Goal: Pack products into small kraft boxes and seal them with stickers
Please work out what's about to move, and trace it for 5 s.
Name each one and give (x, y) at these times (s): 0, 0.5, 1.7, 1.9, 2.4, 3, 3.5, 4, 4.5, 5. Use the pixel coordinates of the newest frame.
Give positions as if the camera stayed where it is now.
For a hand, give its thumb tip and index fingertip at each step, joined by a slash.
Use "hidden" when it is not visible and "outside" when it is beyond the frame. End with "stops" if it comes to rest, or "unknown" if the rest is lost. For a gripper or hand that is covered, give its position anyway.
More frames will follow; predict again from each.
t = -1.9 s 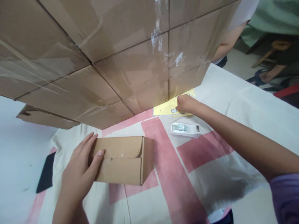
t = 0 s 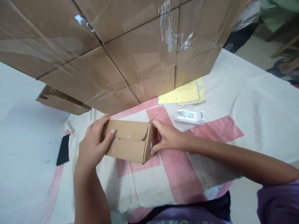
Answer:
small kraft box: (128, 141) (128, 142) (120, 138) (120, 138) (115, 142) (120, 142) (124, 137) (131, 137) (131, 137) (136, 128)
blue-edged white sticker: (151, 147) (159, 140) (159, 140) (159, 140) (159, 140) (160, 140) (159, 139) (156, 141) (153, 144) (152, 142)
right hand: (150, 153)/(150, 130) (172, 124)/(172, 123) (202, 93)/(209, 96) (202, 97)/(206, 98) (202, 96)/(215, 96) (166, 142)/(167, 142) (162, 140)/(164, 143) (159, 142)/(157, 143) (154, 143)/(154, 137) (151, 141)/(151, 123)

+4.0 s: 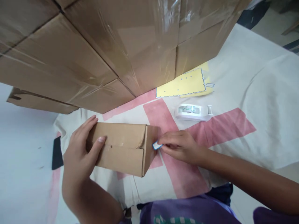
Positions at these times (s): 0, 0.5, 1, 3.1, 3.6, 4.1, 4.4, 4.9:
small kraft box: (124, 149) (124, 148) (128, 141) hidden hidden hidden hidden hidden
small kraft box: (40, 101) (40, 101) (40, 101) (40, 101) (40, 101) (40, 101) (40, 101) (43, 92)
pink wet wipes pack: hidden hidden hidden hidden hidden (39, 111) (39, 111) (42, 105)
blue-edged white sticker: (157, 146) (153, 149) (152, 145) hidden (275, 37) (275, 37) hidden hidden
right hand: (160, 146)/(157, 148) (154, 148)/(153, 141) (150, 145)/(150, 124) unknown

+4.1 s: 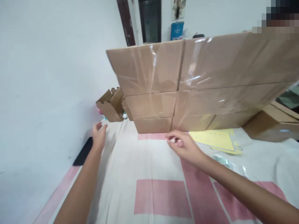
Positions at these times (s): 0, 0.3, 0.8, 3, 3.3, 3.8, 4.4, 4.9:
small kraft box: (111, 105) (111, 105) (113, 104) (174, 179) (176, 186) (184, 197) stops
pink wet wipes pack: (101, 114) (101, 114) (102, 109) hidden (163, 152) (166, 157) (161, 148) (156, 139)
left hand: (107, 123)/(103, 121) (107, 113)/(104, 112) (106, 114)/(105, 114) unknown
right hand: (168, 141)/(166, 140) (120, 127)/(119, 120) (116, 117)/(121, 109) outside/(183, 221) outside/(174, 217) outside (232, 203)/(234, 207) (244, 180)/(249, 181)

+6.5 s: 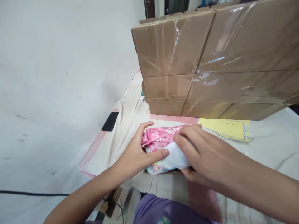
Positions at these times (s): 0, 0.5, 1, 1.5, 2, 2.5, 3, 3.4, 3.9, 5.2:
small kraft box: (168, 170) (167, 162) (172, 165) (168, 155) (169, 160) (175, 162) (176, 160) (178, 160) (178, 164) (180, 160)
pink wet wipes pack: (167, 148) (179, 149) (165, 158) (165, 159) (161, 160) (166, 160) (171, 160) (172, 161) (177, 162) hidden
left hand: (168, 152)/(154, 125) (147, 127)/(153, 125) (143, 138)/(148, 128) (142, 138)/(150, 132) (143, 138)/(149, 136) (145, 139)/(152, 139) (147, 138)/(153, 137) (151, 139)/(157, 139) (154, 143)/(153, 136) (174, 175)/(179, 154)
right hand: (186, 154)/(177, 144) (207, 158)/(192, 136) (185, 168)/(176, 146) (180, 166)/(172, 150) (176, 163)/(167, 152) (181, 167)/(172, 155) (182, 163)/(183, 162) (183, 164)/(182, 161) (234, 187)/(198, 161) (244, 167)/(235, 158)

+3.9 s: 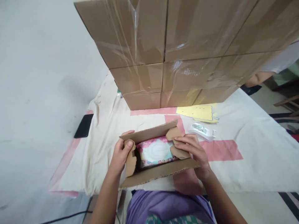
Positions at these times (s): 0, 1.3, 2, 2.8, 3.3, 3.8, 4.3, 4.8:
small kraft box: (156, 154) (157, 149) (155, 147) (154, 146) (154, 146) (154, 147) (157, 145) (157, 148)
left hand: (132, 139)/(133, 132) (157, 165)/(157, 144) (157, 165)/(158, 144) unknown
right hand: (203, 162)/(176, 147) (212, 143)/(205, 137) (209, 131)/(212, 134) (208, 130)/(213, 133) (206, 129)/(212, 133) (207, 130)/(214, 133) (208, 130)/(214, 134) (211, 128)/(213, 132)

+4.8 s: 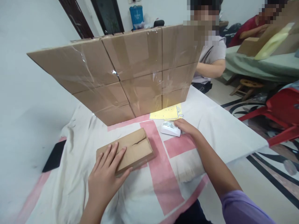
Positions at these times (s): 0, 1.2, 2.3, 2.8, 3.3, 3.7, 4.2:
right hand: (175, 123)/(178, 126) (170, 126)/(178, 129) (174, 128)/(177, 132) (178, 127)/(179, 129) (180, 126)/(184, 128) (179, 128)/(178, 130) (176, 129)/(179, 132)

